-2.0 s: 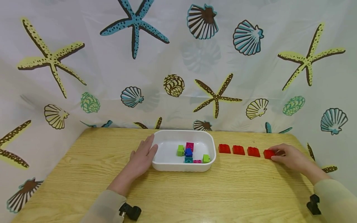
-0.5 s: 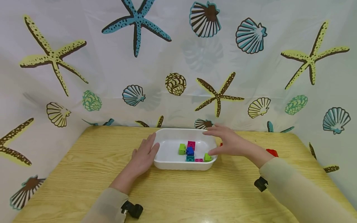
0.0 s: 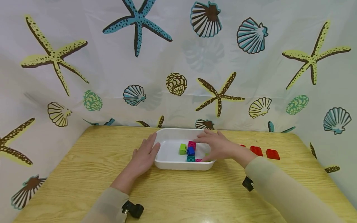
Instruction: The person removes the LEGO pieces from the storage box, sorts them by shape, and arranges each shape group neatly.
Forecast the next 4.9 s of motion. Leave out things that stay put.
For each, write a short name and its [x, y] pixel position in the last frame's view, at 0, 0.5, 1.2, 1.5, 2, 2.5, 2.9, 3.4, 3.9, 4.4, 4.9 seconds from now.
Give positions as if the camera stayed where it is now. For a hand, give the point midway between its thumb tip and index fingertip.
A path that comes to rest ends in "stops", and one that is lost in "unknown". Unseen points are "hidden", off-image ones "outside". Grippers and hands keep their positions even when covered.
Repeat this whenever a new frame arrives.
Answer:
teal LEGO brick: [191, 159] [191, 159] [191, 159] [191, 159] [191, 159] [186, 156] [186, 148] [198, 139] [215, 137] [233, 136] [261, 138]
right hand: [186, 147] [185, 146] [188, 143] [187, 146] [180, 152] [178, 151] [178, 144] [189, 134] [201, 130] [218, 130] [243, 134]

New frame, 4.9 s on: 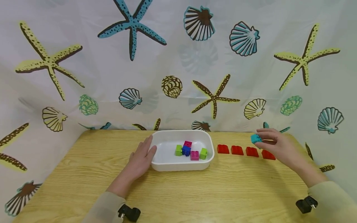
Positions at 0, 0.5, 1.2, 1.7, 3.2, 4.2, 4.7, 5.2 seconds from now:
teal LEGO brick: [256, 139] [278, 143] [287, 154] [286, 156] stops
right hand: [238, 135] [255, 140] [264, 149] [263, 151] [209, 133] [171, 142] [169, 145] [169, 147]

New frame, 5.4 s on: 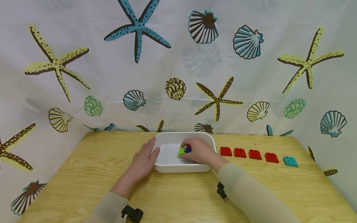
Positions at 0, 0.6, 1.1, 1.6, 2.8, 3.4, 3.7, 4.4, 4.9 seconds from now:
lime green LEGO brick: [182, 152] [182, 146] [188, 141] [207, 140] [228, 162] [226, 165] stops
right hand: [172, 149] [171, 144] [176, 139] [194, 136] [212, 158] [210, 161] [210, 157] [188, 141] [178, 148]

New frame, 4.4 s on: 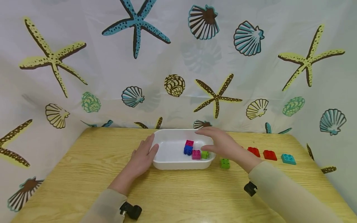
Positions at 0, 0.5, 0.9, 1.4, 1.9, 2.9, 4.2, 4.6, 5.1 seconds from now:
dark blue LEGO brick: [188, 150] [188, 150] [188, 150] [188, 150] [186, 146] [227, 140] [243, 160] [241, 162] [241, 163]
right hand: [187, 138] [177, 145] [176, 148] [177, 146] [175, 143] [209, 138] [226, 156] [224, 157] [224, 159]

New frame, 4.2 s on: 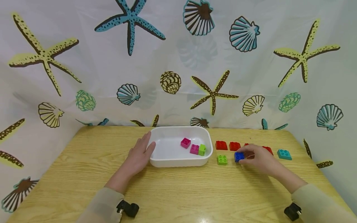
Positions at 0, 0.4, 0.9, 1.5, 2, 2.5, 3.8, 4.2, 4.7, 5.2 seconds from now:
magenta LEGO brick: [186, 143] [186, 143] [186, 143] [186, 143] [186, 143] [186, 143] [186, 140] [190, 135] [210, 138] [241, 144]
right hand: [223, 153] [221, 155] [221, 156] [208, 139] [179, 136] [171, 137] [172, 138] [177, 133] [195, 134] [224, 141]

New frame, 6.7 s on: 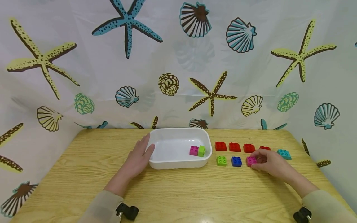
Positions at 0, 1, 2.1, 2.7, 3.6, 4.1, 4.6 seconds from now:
pink LEGO brick: [194, 151] [194, 151] [194, 151] [193, 149] [193, 142] [208, 136] [243, 141]
right hand: [234, 157] [222, 141] [180, 144] [180, 147] [180, 140] [194, 134] [225, 139]

